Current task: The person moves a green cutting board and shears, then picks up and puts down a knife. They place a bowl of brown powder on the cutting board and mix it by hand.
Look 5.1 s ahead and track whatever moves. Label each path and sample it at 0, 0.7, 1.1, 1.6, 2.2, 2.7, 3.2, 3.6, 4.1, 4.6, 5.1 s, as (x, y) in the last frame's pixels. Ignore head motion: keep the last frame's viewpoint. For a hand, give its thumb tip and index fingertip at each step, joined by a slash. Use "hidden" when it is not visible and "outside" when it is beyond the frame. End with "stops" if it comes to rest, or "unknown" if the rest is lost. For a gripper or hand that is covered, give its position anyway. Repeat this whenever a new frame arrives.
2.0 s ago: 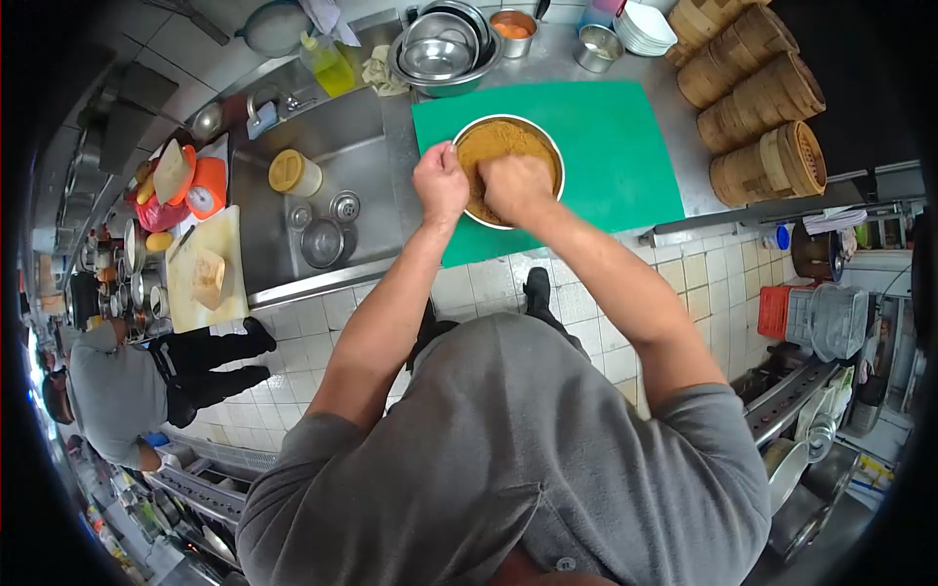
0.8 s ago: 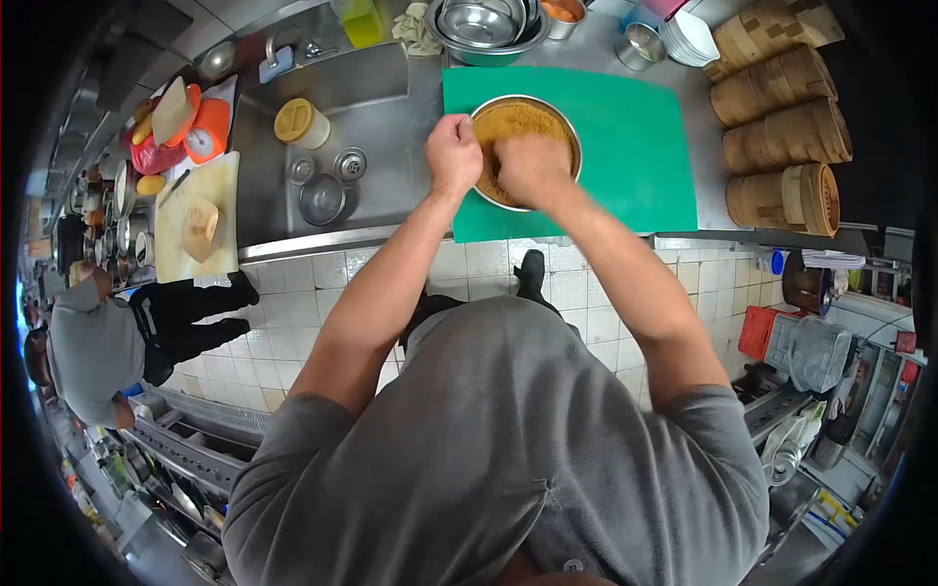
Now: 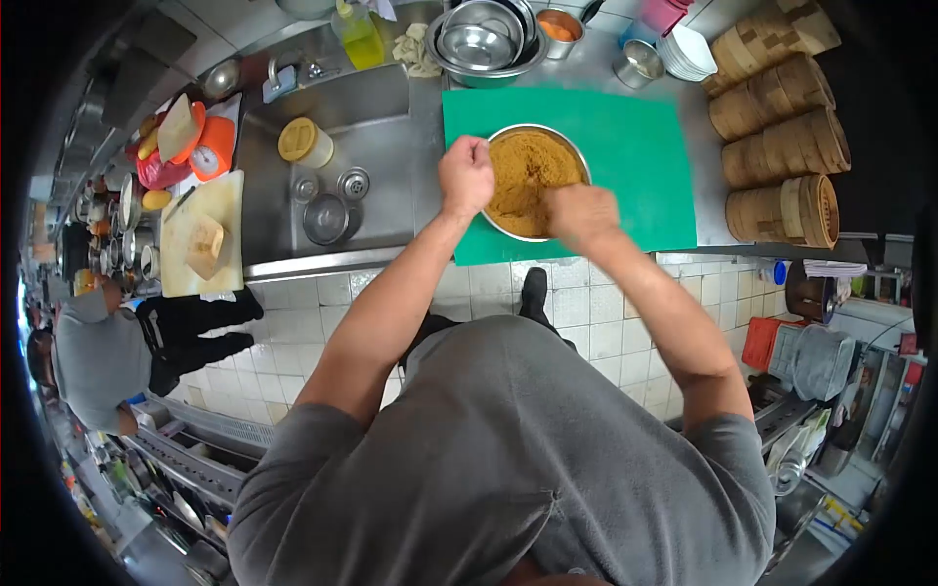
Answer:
left hand: (482, 140)/(481, 145) (483, 136)/(482, 141) (483, 183)/(477, 184) (489, 143)/(490, 145) (467, 148)/(468, 148) (472, 137)/(474, 137) (477, 136)/(477, 138) (479, 138)/(478, 142) (486, 137)/(484, 141) stops
right hand: (549, 197)/(545, 198) (544, 174)/(543, 174) (531, 176)/(530, 177) (535, 200)/(532, 200) (525, 195)/(521, 193) (547, 201)/(542, 198) (561, 181)/(554, 182) (553, 193)/(550, 195) (561, 193)/(558, 192) stops

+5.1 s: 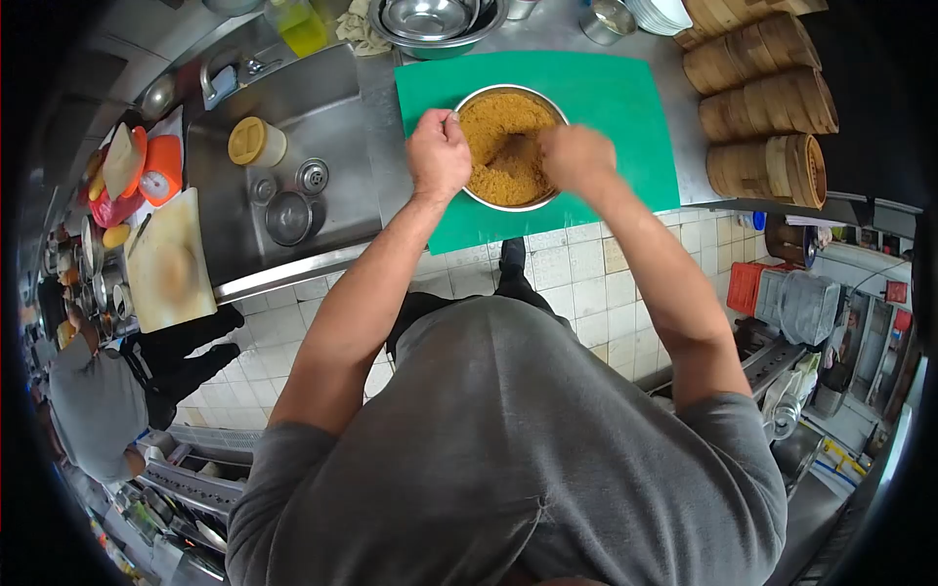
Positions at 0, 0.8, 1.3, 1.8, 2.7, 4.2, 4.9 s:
metal bowl of brown powder: (510, 146) (510, 147) (510, 151) (492, 145) (491, 153) (466, 141) (503, 146)
left hand: (455, 114)/(455, 119) (456, 114)/(454, 119) (454, 112)/(453, 116) (432, 125)/(432, 129) (460, 97)/(456, 98) (414, 118)/(415, 118) (444, 100)/(444, 102)
right hand: (546, 171)/(537, 169) (547, 161)/(540, 160) (531, 158)/(527, 155) (514, 145)/(508, 142) (510, 153)/(507, 157) (498, 159)/(496, 158) (518, 178)/(513, 174)

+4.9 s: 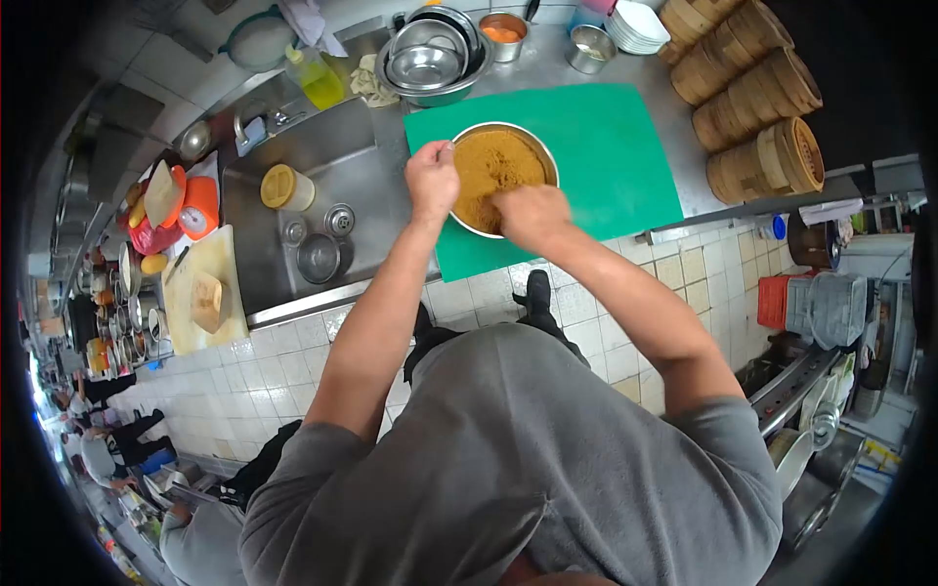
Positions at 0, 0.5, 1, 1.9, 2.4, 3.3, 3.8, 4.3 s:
metal bowl of brown powder: (501, 179) (471, 171) (471, 174) (474, 167) (484, 175) (464, 170) (468, 172) (492, 168)
left hand: (445, 142)/(447, 145) (420, 150)/(422, 149) (416, 153)/(420, 155) (427, 180)/(432, 186) (438, 138)/(440, 139) (409, 161)/(411, 162) (416, 153)/(416, 156) (431, 149)/(433, 152)
right hand: (515, 205)/(511, 203) (510, 196)/(510, 194) (490, 180)/(489, 181) (493, 191)/(491, 192) (504, 203)/(504, 203) (482, 192)/(480, 191) (491, 178)/(494, 179) (493, 178)/(493, 179)

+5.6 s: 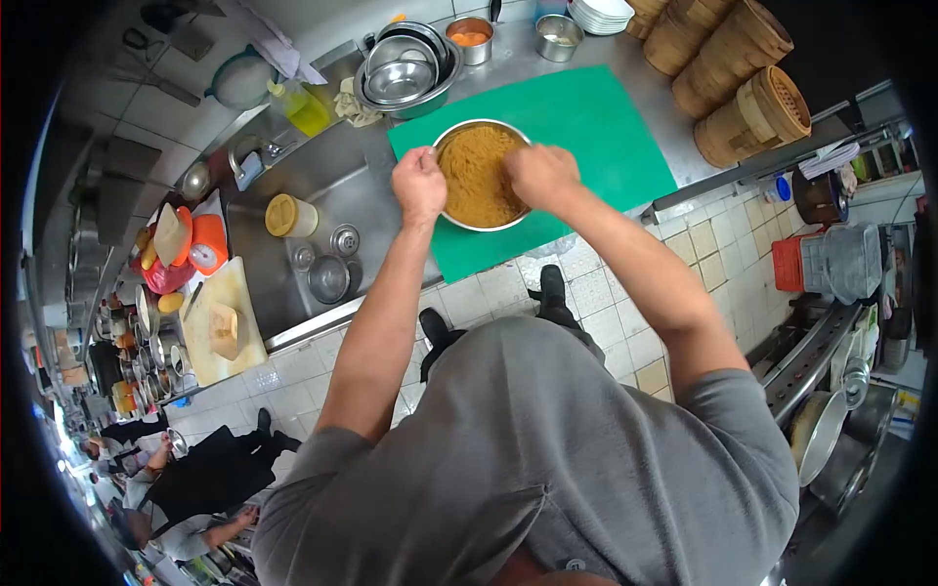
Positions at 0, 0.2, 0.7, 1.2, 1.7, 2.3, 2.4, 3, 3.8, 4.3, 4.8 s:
metal bowl of brown powder: (482, 174) (485, 174) (476, 173) (476, 170) (484, 172) (494, 167) (506, 166) (518, 165) (523, 174) (524, 178) (518, 180)
left hand: (435, 148)/(436, 151) (424, 151)/(425, 154) (414, 154)/(416, 157) (414, 153)/(416, 156) (427, 141)/(429, 143) (440, 154)/(450, 152) (449, 156)/(455, 152) (466, 161)/(464, 157) (472, 153)/(472, 149) (476, 149)/(478, 145) (468, 154)/(472, 152)
right hand: (512, 178)/(510, 178) (491, 186)/(491, 187) (482, 190)/(481, 189) (489, 183)/(490, 186) (504, 184)/(505, 183) (516, 157)/(521, 156) (500, 177)/(506, 173) (522, 152)/(523, 148) (530, 129)/(533, 125) (555, 142)/(555, 141) (510, 151)/(511, 149)

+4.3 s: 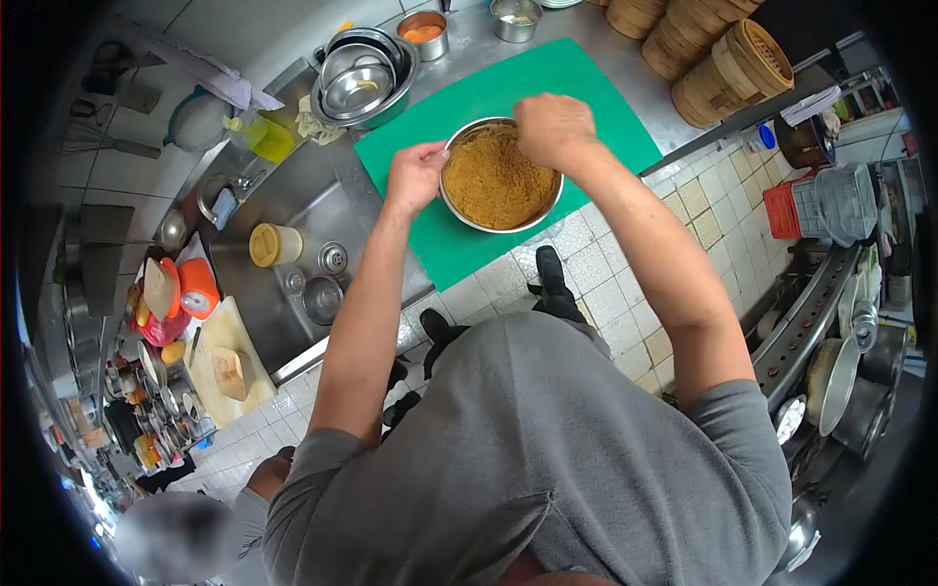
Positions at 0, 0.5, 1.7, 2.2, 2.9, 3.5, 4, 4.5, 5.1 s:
metal bowl of brown powder: (501, 174) (495, 177) (479, 174) (477, 180) (488, 186) (485, 189) (484, 186) (478, 179) (478, 179)
metal spoon: (506, 130) hidden hidden (483, 164) (470, 152) (508, 200) (497, 177) (488, 156) (488, 156)
left hand: (446, 152)/(448, 147) (438, 159)/(442, 155) (429, 143)/(430, 143) (419, 162)/(432, 157) (424, 182)/(433, 170) (429, 162)/(427, 150) (429, 156)/(429, 157) (330, 336)/(332, 329) (251, 448)/(251, 438)
right hand: (528, 134)/(528, 132) (481, 152)/(482, 149) (526, 167)/(520, 169) (517, 152)/(519, 151) (499, 136)/(499, 137) (529, 185)/(528, 187) (499, 196)/(498, 196) (491, 154)/(460, 130) (242, 483)/(237, 484)

